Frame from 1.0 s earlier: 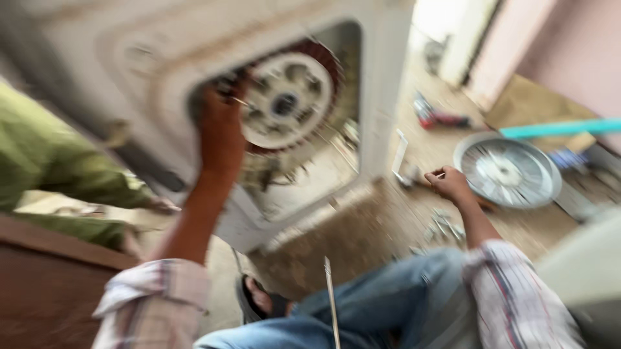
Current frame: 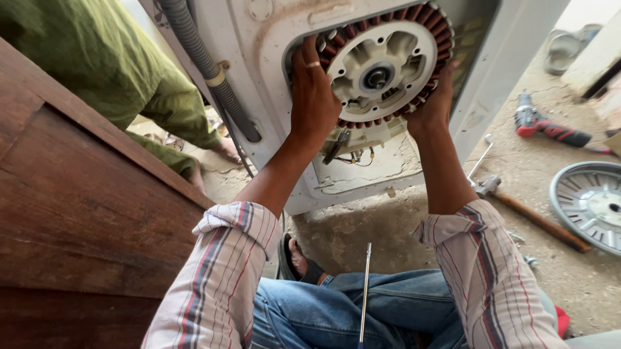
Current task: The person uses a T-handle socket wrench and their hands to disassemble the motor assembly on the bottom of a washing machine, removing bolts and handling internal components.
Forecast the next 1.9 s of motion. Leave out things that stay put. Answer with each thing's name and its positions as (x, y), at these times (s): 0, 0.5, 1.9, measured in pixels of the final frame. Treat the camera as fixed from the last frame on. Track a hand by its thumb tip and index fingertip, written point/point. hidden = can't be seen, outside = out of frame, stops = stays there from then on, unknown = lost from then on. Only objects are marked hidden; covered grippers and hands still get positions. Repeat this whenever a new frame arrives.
left hand: (328, 84)/(317, 35) (328, 67)/(310, 39) (321, 60)/(314, 44)
right hand: (455, 64)/(424, 67) (456, 74)/(423, 61) (435, 67)/(418, 57)

